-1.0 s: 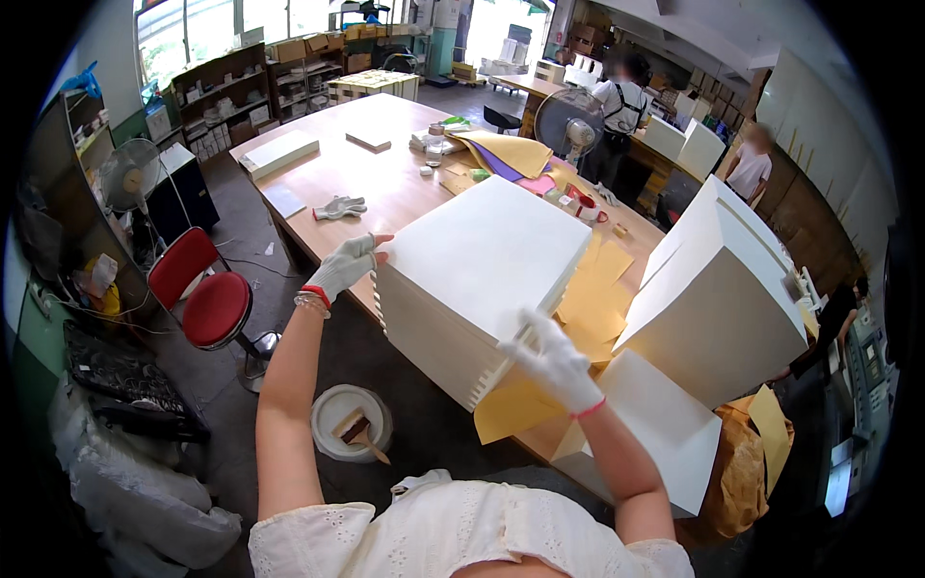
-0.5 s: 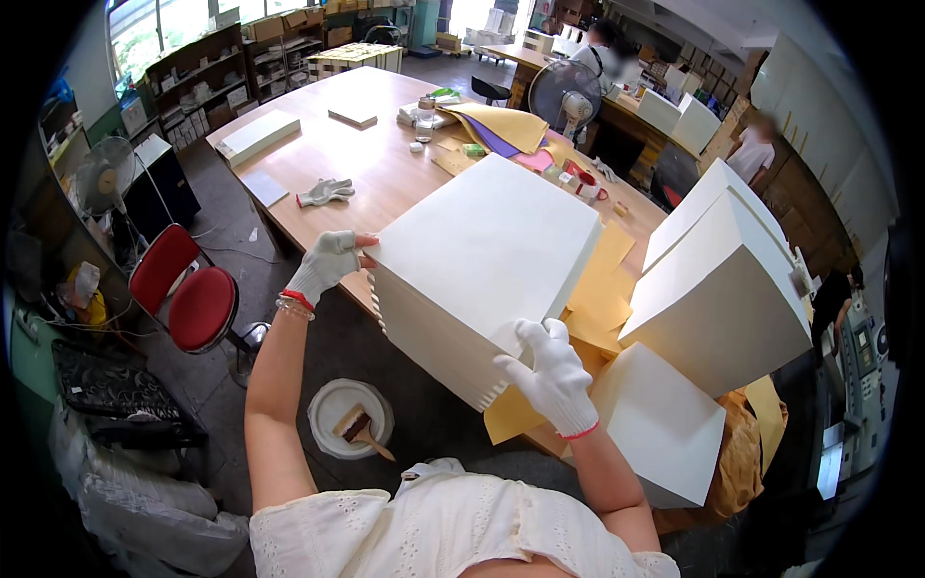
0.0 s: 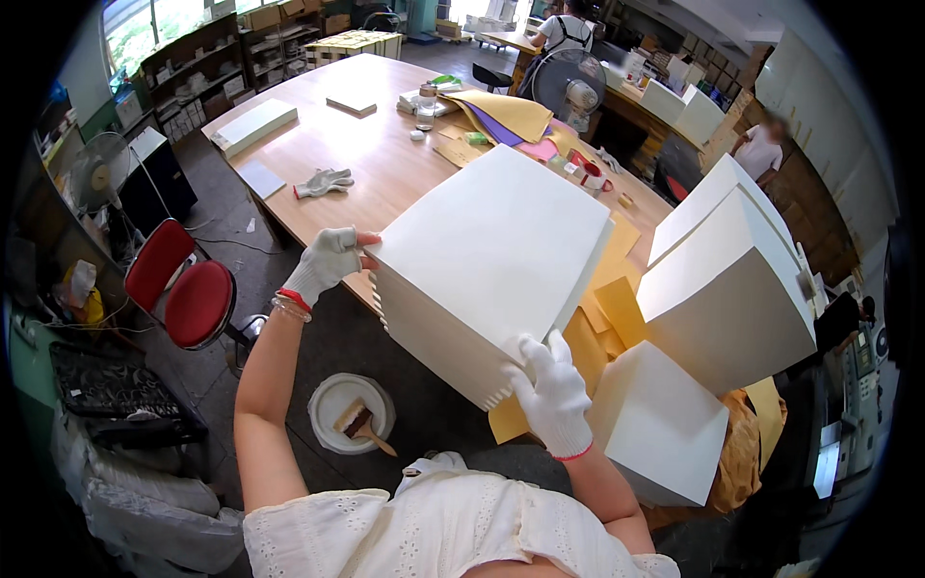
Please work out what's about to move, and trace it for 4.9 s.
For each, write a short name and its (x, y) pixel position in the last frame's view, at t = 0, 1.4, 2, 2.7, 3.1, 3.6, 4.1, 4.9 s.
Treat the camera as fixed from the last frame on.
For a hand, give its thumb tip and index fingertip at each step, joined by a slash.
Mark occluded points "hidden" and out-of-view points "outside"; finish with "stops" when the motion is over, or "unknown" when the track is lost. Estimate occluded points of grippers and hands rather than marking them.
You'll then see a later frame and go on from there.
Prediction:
bundle of white paper sheets: (491, 246) (560, 229) (544, 212) (543, 231) stops
bundle of white paper sheets: (668, 419) (668, 419) (668, 419) (668, 419) (661, 432) (687, 448) (694, 447) (699, 447)
left hand: (366, 259)/(376, 242) (561, 266)/(557, 251) (547, 243)/(549, 240) (541, 226)/(531, 218) (613, 299)/(631, 292) (679, 467)/(684, 469) (680, 474)/(682, 467) (670, 486)/(710, 448)
right hand: (510, 371)/(525, 339) (622, 228)/(610, 230) (588, 186)/(582, 201) (658, 445)/(662, 424) (695, 491)/(695, 490) (717, 485)/(717, 485) (717, 483)/(727, 480) (728, 485)/(717, 487)

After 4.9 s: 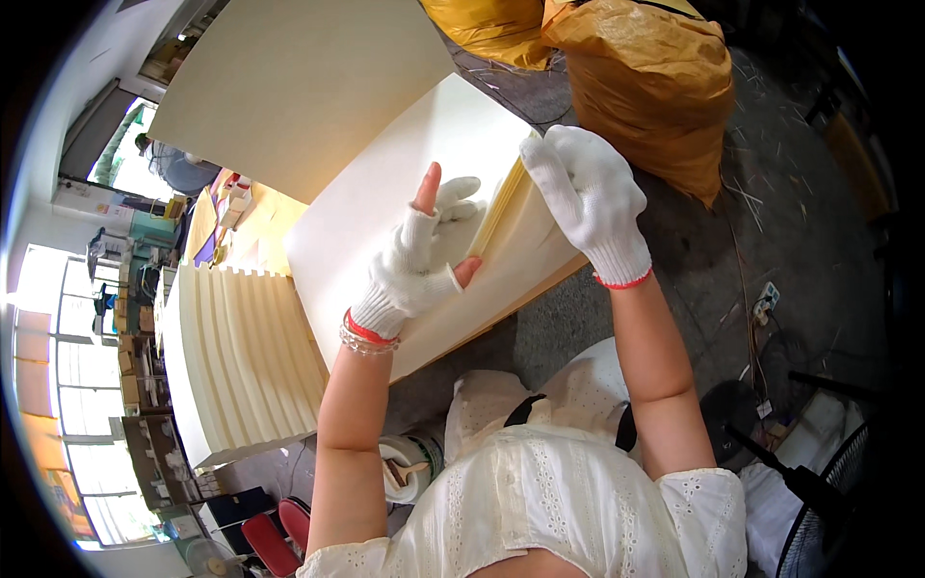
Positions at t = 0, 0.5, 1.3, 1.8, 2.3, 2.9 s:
left hand: (485, 272)/(438, 168) (488, 277)/(461, 201) (486, 273)/(461, 224) stops
right hand: (527, 147)/(543, 162) (541, 160)/(527, 135) (521, 162)/(502, 122) (530, 161)/(517, 127) (526, 158)/(521, 133) (525, 134)/(532, 159)

